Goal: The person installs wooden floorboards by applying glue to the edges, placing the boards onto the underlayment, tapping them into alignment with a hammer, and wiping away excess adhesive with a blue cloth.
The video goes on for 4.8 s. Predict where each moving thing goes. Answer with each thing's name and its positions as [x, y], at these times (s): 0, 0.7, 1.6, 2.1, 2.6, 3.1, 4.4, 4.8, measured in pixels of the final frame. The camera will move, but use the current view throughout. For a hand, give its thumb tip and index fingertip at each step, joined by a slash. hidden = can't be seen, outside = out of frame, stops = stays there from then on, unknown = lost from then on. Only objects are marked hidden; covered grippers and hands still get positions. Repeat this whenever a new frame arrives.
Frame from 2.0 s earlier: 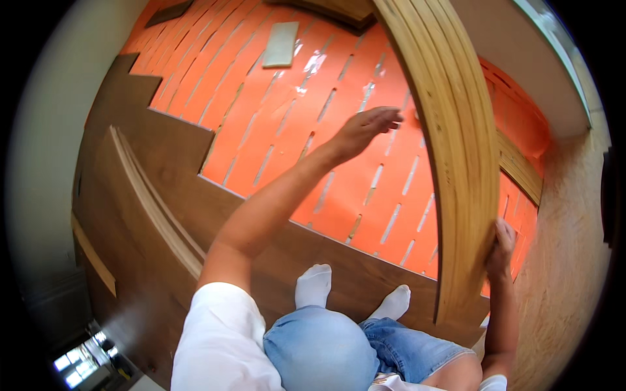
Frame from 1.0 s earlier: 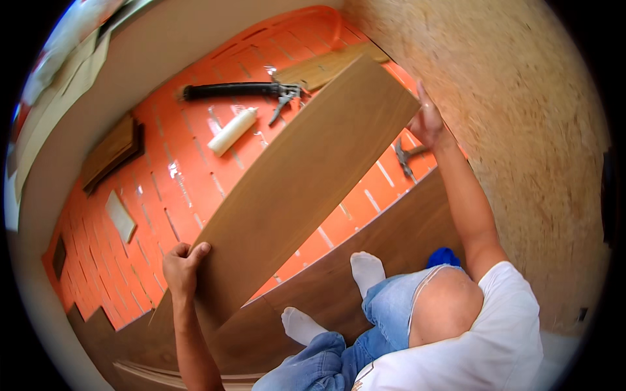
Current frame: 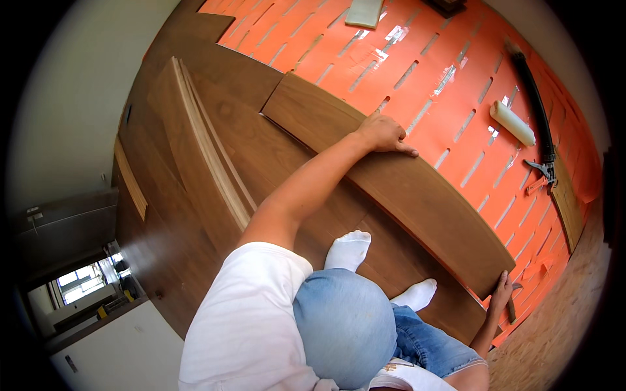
brown wooden floorboard: [401, 188] [393, 183] [379, 190] [413, 210] [413, 212] [400, 190] [385, 181] [381, 178]
claw hammer: [512, 305] [512, 305] [512, 305] [512, 305] [512, 305] [507, 302] [439, 139] [431, 144]
left hand: [414, 159]/[390, 146] [407, 157]/[386, 146] [418, 189]/[422, 173] [408, 183]/[416, 165] [404, 185]/[415, 166] [385, 181]/[394, 159] [353, 179]/[362, 166] [354, 179]/[362, 168]
right hand: [506, 271]/[496, 277] [501, 272]/[493, 275] [484, 271]/[482, 272] [479, 260]/[471, 282] [483, 266]/[479, 280] [503, 302]/[512, 298] [452, 149]/[449, 145] [444, 154]/[444, 151]

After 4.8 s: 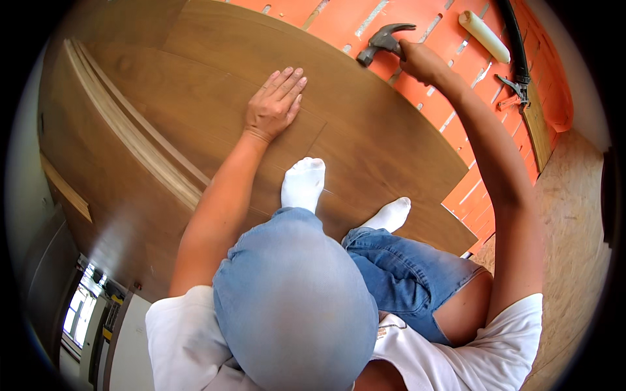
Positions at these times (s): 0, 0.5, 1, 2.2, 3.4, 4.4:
brown wooden floorboard: [331, 90] [320, 81] [334, 97] [345, 102] [344, 97] [344, 97]
claw hammer: [395, 47] [401, 57] [464, 114] [470, 207] [462, 75] [467, 86]
blue cloth: [417, 265] [417, 265] [417, 265] [417, 265] hidden [395, 263]
left hand: [297, 95]/[305, 80] [298, 96]/[305, 80] [294, 98]/[300, 83] [284, 90]/[294, 75] [294, 94]/[301, 79] [268, 99]/[273, 79]
right hand: [406, 59]/[405, 55] [405, 62]/[408, 60] [454, 110]/[459, 111] [463, 195]/[464, 196] [457, 78]/[466, 77] [385, 259]/[397, 263]

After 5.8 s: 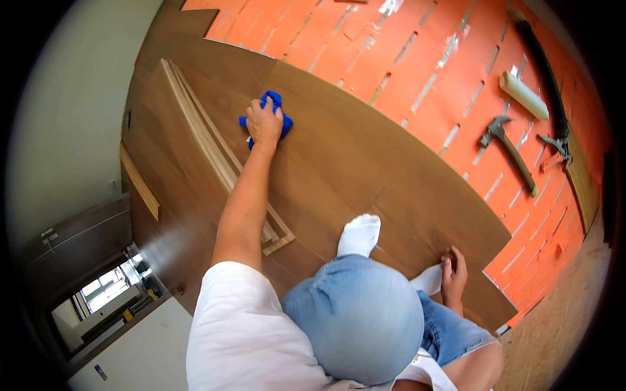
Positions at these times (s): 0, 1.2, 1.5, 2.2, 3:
blue cloth: [267, 117] [304, 146] [316, 153] [312, 158] [312, 158]
black caulking gun: [551, 98] [551, 98] [551, 98] [572, 99] hidden
left hand: [280, 110]/[271, 97] [315, 158]/[318, 140] [328, 148]/[319, 147] [295, 271]/[297, 262] outside
right hand: [447, 260]/[451, 249] [440, 257]/[441, 252] [522, 207]/[521, 203] [579, 165]/[579, 157] unknown

